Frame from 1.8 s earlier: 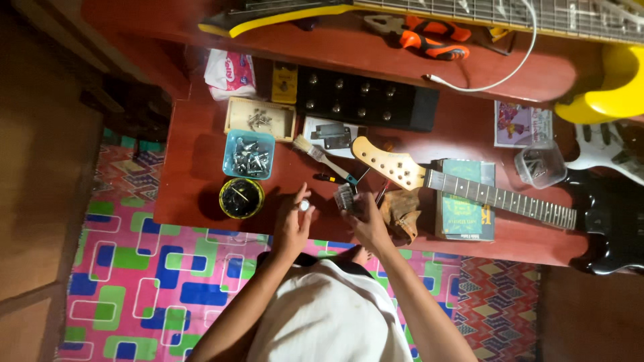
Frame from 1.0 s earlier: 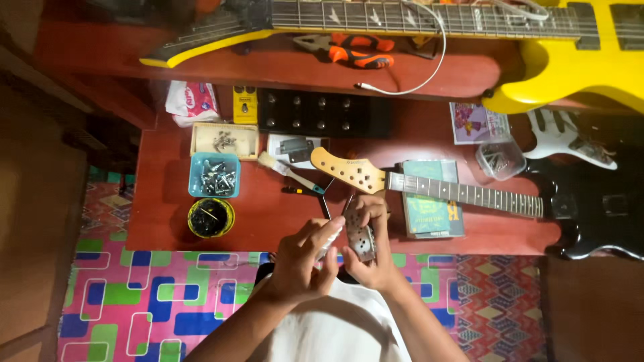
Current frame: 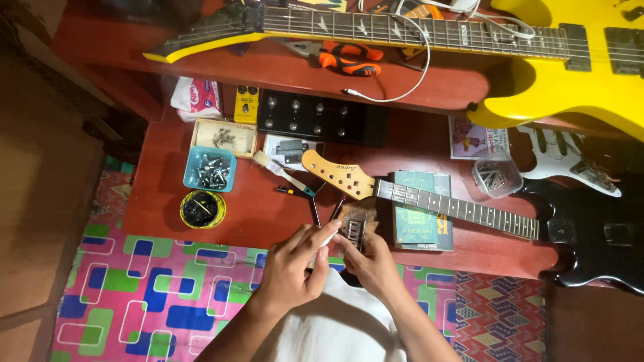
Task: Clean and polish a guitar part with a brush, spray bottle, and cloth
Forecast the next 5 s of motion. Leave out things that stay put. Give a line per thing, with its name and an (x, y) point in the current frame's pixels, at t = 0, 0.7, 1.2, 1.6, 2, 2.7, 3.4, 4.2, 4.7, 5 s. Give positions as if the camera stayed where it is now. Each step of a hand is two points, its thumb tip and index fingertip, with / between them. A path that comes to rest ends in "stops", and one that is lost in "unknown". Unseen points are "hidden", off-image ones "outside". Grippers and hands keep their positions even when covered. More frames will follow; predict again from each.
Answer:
small white spray bottle: (328, 239) (301, 220) (260, 202) (260, 209) (260, 209) (260, 209) (260, 209) (260, 209) (260, 206) (279, 207)
chrome guitar bridge: (353, 233) (348, 234) (310, 206) (297, 205) (278, 236) (289, 238) (286, 226) (284, 226) (285, 209) (295, 205)
paintbrush with white and teal handle: (284, 174) (284, 174) (284, 174) (284, 174) (284, 174) (313, 200) (291, 176) (286, 168) stops
left hand: (322, 246)/(337, 223) (300, 227)/(310, 207) (262, 203)/(258, 187) (268, 229)/(254, 218) (272, 227)/(279, 223) (282, 224)/(297, 217) (285, 230)/(284, 212) (297, 223)/(286, 213) (269, 210)/(269, 196) (285, 212)/(282, 197)
right hand: (336, 238)/(349, 250) (342, 248)/(347, 226) (302, 218)/(307, 221) (295, 219)/(297, 210) (300, 217)/(301, 209) (328, 225)/(325, 207) (307, 195)/(303, 184) (293, 241)/(296, 223) (287, 221)/(291, 216) (291, 217)/(298, 211)

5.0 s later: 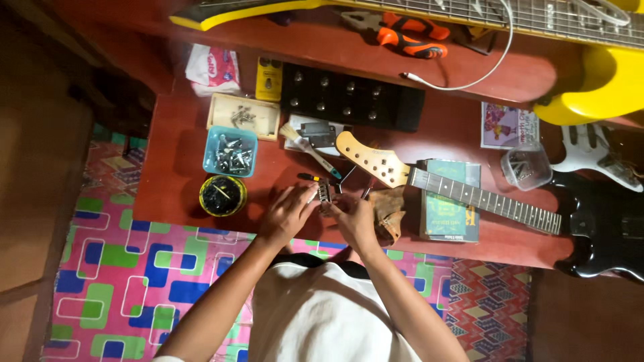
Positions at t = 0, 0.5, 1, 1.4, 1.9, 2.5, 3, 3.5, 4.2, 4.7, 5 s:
small white spray bottle: (311, 196) (312, 212) (313, 228) (334, 233) (311, 213) (288, 193) (292, 196) stops
chrome guitar bridge: (325, 193) (331, 195) (340, 209) (347, 217) (344, 215) (344, 206) (351, 211) (350, 213) (358, 243) hidden hidden
brown cloth: (387, 214) (387, 214) (387, 214) (387, 214) (387, 214) (387, 214) (387, 214) (387, 214) (407, 219) (384, 248) (390, 256)
left hand: (319, 202)/(318, 187) (327, 201)/(331, 195) (312, 222)/(318, 217) (333, 237)/(349, 220) (332, 215)/(350, 200) (297, 195)/(285, 174) (300, 196)/(303, 184) (311, 231)/(296, 220) (353, 228)/(357, 215) (362, 245)/(369, 244) (352, 253)/(339, 252)
right hand: (322, 206)/(327, 200) (335, 207)/(337, 201) (342, 218)/(347, 213) (348, 226)/(351, 221) (348, 218)/(352, 212) (351, 216)/(350, 210) (358, 219)/(358, 212) (360, 221)/(358, 215) (420, 232)/(417, 226) (404, 290)/(388, 274) (389, 297)/(381, 283)

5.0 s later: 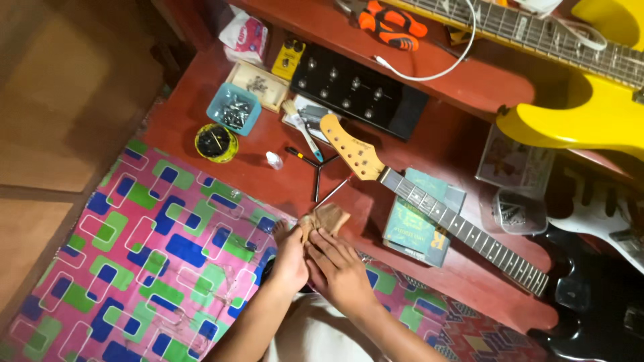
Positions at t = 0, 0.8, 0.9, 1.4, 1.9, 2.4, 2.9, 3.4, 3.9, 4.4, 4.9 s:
chrome guitar bridge: hidden (269, 192) (270, 177) (281, 186) (292, 196) (356, 188) (360, 186) (352, 186) (320, 173) (340, 192) (337, 200)
brown cloth: (324, 222) (284, 178) (280, 175) (260, 163) (282, 170) (372, 166) (374, 213) (367, 196) (322, 191) (357, 223) (382, 209)
left hand: (303, 221)/(293, 219) (274, 176)/(277, 178) (268, 166)/(278, 169) (256, 175)/(268, 176) (281, 194)/(295, 181) (355, 184)/(360, 178) (357, 186)/(344, 160) (343, 190)/(352, 166) (312, 183)/(321, 182) (333, 192)/(332, 172) (357, 179)/(384, 176)
right hand: (310, 259)/(307, 243) (294, 186)/(296, 179) (251, 193)/(248, 191) (231, 197)/(239, 180) (280, 200)/(289, 187) (361, 211)/(364, 192) (384, 205)/(381, 193) (351, 220)/(349, 207) (324, 206)/(323, 183) (347, 226)/(359, 216) (332, 246)/(338, 218)

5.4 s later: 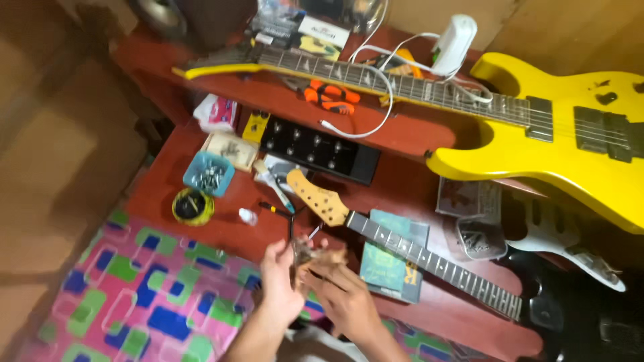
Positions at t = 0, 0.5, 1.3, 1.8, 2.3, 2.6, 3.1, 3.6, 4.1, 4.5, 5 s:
chrome guitar bridge: (302, 254) (287, 225) hidden hidden hidden hidden (276, 236) (263, 203) (307, 225) (354, 242) (351, 254)
brown cloth: (321, 259) (328, 190) (302, 222) (329, 226) (332, 253) (292, 247) (297, 202) (295, 180) (326, 232) (339, 237) (389, 249)
left hand: (285, 241)/(304, 238) (286, 233)/(298, 221) (300, 217)/(303, 212) (323, 215)/(324, 222) (299, 234)/(314, 243) (283, 250)/(290, 243) (279, 237)/(284, 235) (248, 202)/(253, 189) (307, 232)/(308, 225) (335, 255)/(342, 237) (338, 262)/(334, 239)
right hand: (313, 284)/(303, 275) (304, 227)/(299, 215) (285, 245)/(284, 238) (300, 270)/(297, 248) (315, 302)/(302, 279) (311, 267)/(299, 258) (284, 228)/(273, 227) (294, 202)/(294, 193) (323, 224)/(321, 215) (342, 256)/(336, 250) (384, 258)/(382, 256)

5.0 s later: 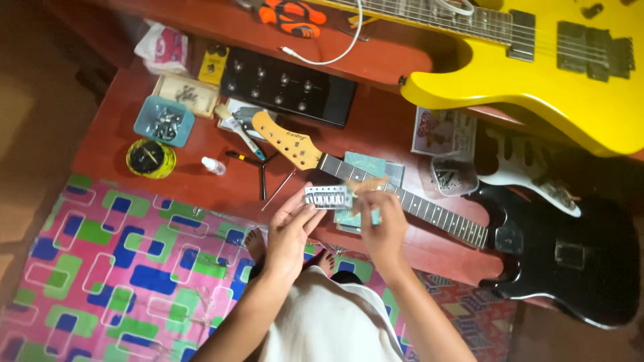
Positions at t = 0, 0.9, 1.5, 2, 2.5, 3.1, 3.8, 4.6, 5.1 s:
chrome guitar bridge: (328, 197) (243, 190) (241, 138) (257, 122) (263, 128) (251, 123) stops
paintbrush with white and teal handle: (240, 133) (240, 133) (240, 133) (240, 133) (240, 133) (240, 133) (238, 136) (247, 180) (256, 168)
brown cloth: (366, 189) (260, 201) (243, 157) (257, 179) (262, 184) (277, 183) stops
left hand: (314, 207)/(309, 184) (232, 165)/(243, 155) (233, 133)/(240, 126) (252, 118)/(254, 114) (248, 126)/(259, 125) (191, 116)/(214, 104) (229, 255)/(242, 245) (258, 198)/(265, 206) (207, 212)/(215, 208)
right hand: (362, 199)/(359, 197) (254, 209)/(248, 185) (240, 149)/(251, 134) (262, 183)/(272, 176) (264, 193)/(274, 185) (274, 189)/(277, 179) (247, 183)/(257, 150) (255, 211)/(258, 209) (250, 197)/(257, 192)

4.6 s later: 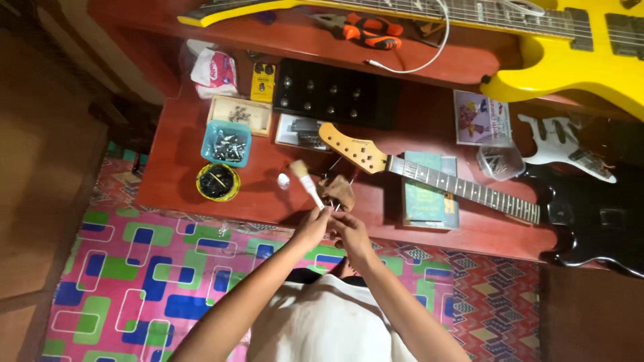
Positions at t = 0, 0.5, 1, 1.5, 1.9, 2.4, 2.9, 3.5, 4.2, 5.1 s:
small white spray bottle: (284, 181) (284, 181) (284, 181) (284, 181) (284, 181) (284, 181) (284, 181) (284, 181) (279, 181) (276, 148)
paintbrush with white and teal handle: (312, 191) (315, 177) (311, 152) (309, 154) (316, 150) (246, 197) (227, 176) (222, 163) (322, 191) (287, 193)
small chrome tuning peg: hidden hidden hidden hidden hidden hidden (171, 151) (226, 175) (269, 189) (266, 200)
left hand: (331, 206)/(332, 214) (295, 227)/(298, 222) (233, 163)/(232, 163) (223, 145)/(228, 142) (225, 145)/(232, 137) (225, 138)/(226, 135) (169, 151)/(178, 149) (225, 172)/(229, 170) (287, 190)/(270, 168) (265, 188)/(274, 187)
right hand: (328, 220)/(327, 217) (321, 207)/(322, 202) (315, 197)/(315, 180) (305, 183)/(317, 177) (311, 178)/(320, 171) (247, 210)/(244, 207) (225, 194)/(219, 184) (253, 190)/(245, 176) (334, 214)/(325, 216) (302, 214)/(297, 200)

